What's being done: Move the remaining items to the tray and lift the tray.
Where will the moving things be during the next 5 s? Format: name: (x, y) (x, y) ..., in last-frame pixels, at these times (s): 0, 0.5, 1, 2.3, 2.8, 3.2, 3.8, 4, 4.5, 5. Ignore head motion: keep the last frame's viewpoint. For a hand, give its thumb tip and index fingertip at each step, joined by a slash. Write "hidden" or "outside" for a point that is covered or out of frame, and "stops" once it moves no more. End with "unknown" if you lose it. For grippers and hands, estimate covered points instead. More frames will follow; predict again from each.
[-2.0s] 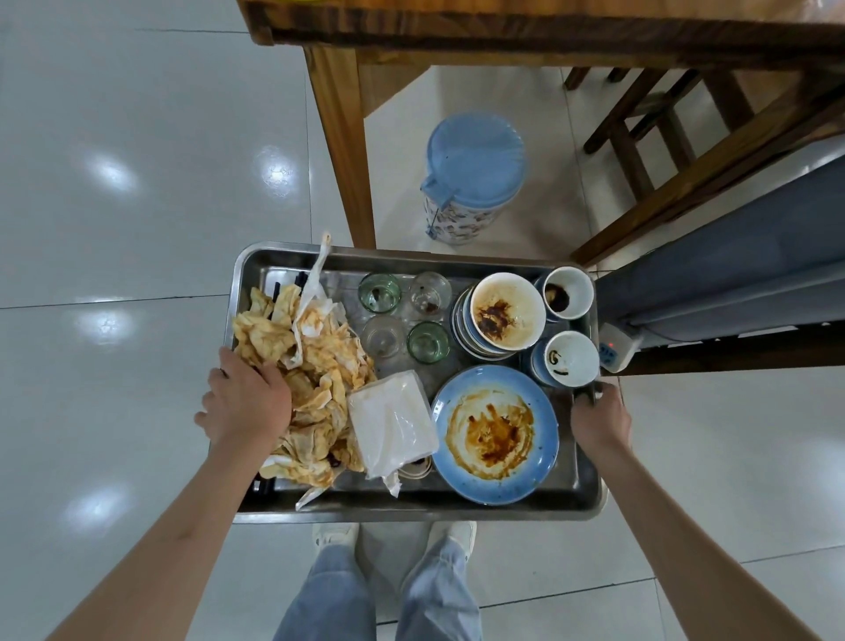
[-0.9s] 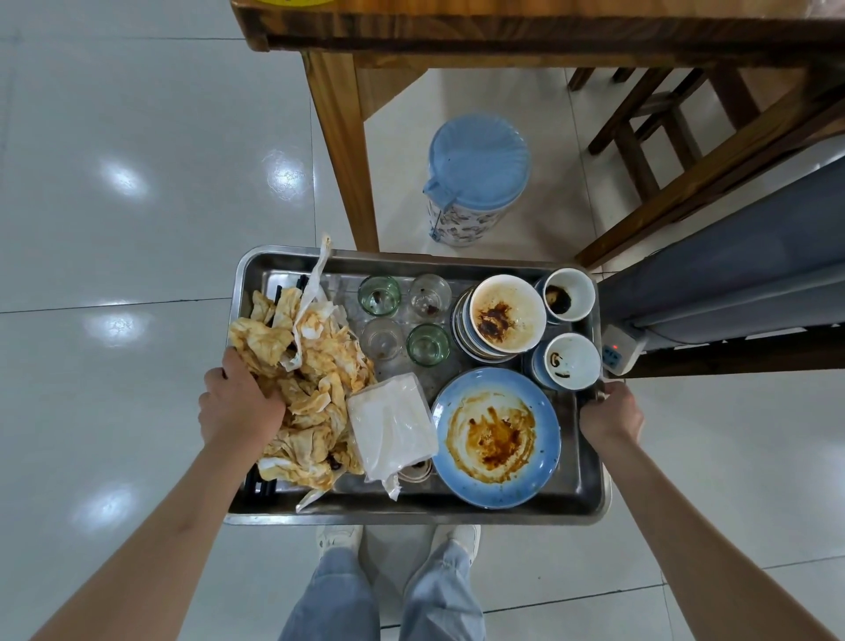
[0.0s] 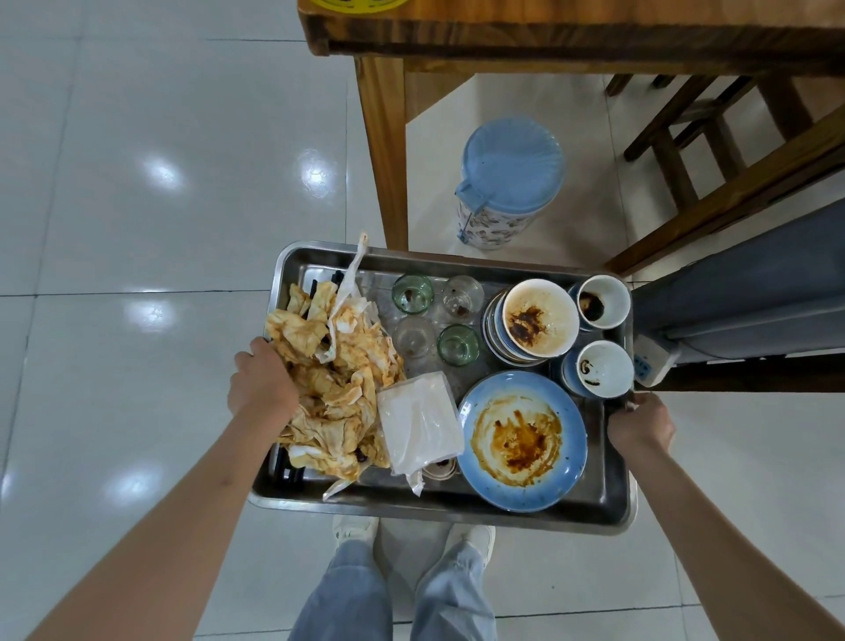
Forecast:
metal tray loaded with dirty dishes and napkins: (448, 385) (446, 385) (445, 385) (463, 421) (552, 513) outside outside outside outside outside
left hand: (277, 383)/(265, 352) (279, 387)/(265, 352) (273, 384)/(260, 358) (266, 400)/(256, 380) (286, 434)/(275, 404) (355, 467)/(348, 418) outside/(699, 564) outside outside outside
right hand: (621, 412)/(630, 400) (620, 415)/(630, 405) (624, 411)/(628, 404) (663, 466)/(662, 458) (840, 624)/(837, 604) outside outside outside outside outside

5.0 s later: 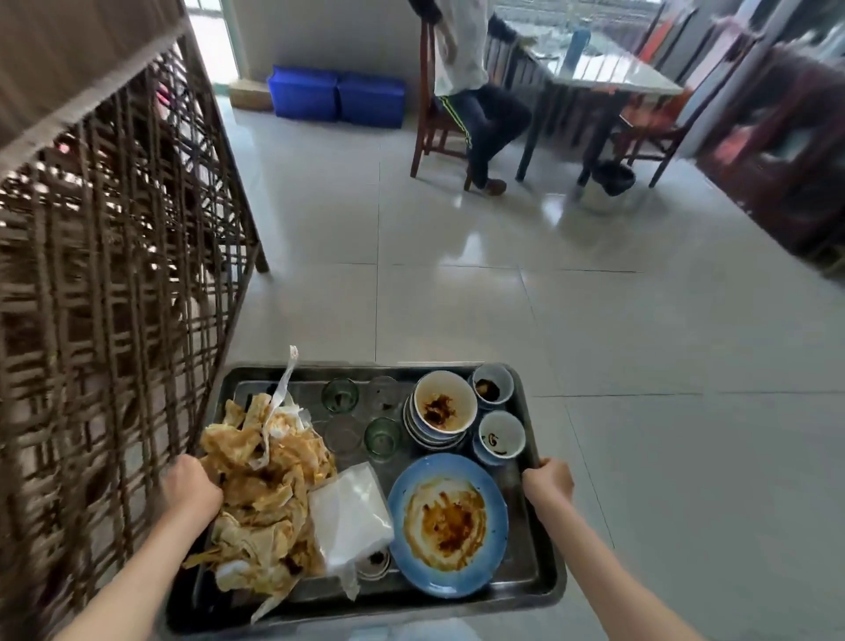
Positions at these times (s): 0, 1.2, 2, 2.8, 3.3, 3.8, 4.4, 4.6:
metal tray loaded with dirty dishes and napkins: (370, 485) (375, 155) (347, 79) (324, 39) (337, 27) (354, 28) (370, 49) (372, 62)
left hand: (204, 492)/(189, 477) (303, 148)/(294, 147) (293, 74)/(286, 72) (280, 28)/(278, 27) (300, 16)/(297, 17) (322, 16)/(320, 19) (339, 42)/(337, 41) (343, 56)/(340, 55)
right hand: (530, 478)/(528, 475) (449, 159)/(452, 163) (401, 80)/(404, 84) (371, 48)/(373, 51) (377, 36)/(379, 37) (389, 36)/(391, 38) (403, 56)/(403, 57) (404, 68)/(403, 68)

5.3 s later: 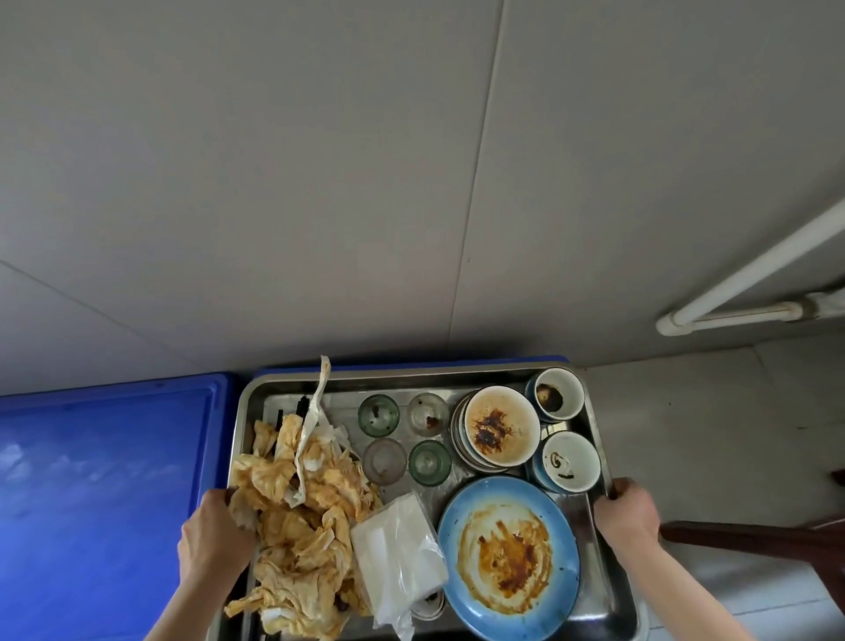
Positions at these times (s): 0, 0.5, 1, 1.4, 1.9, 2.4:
left hand: (241, 531)/(227, 505) (244, 513)/(234, 493) (252, 509)/(239, 491) (251, 507)/(236, 494) (242, 508)/(236, 492) (249, 508)/(239, 493)
right hand: (601, 498)/(599, 494) (587, 491)/(587, 489) (587, 491)/(585, 489) (583, 488)/(588, 489) (581, 489)/(592, 489) (565, 496)/(588, 483)

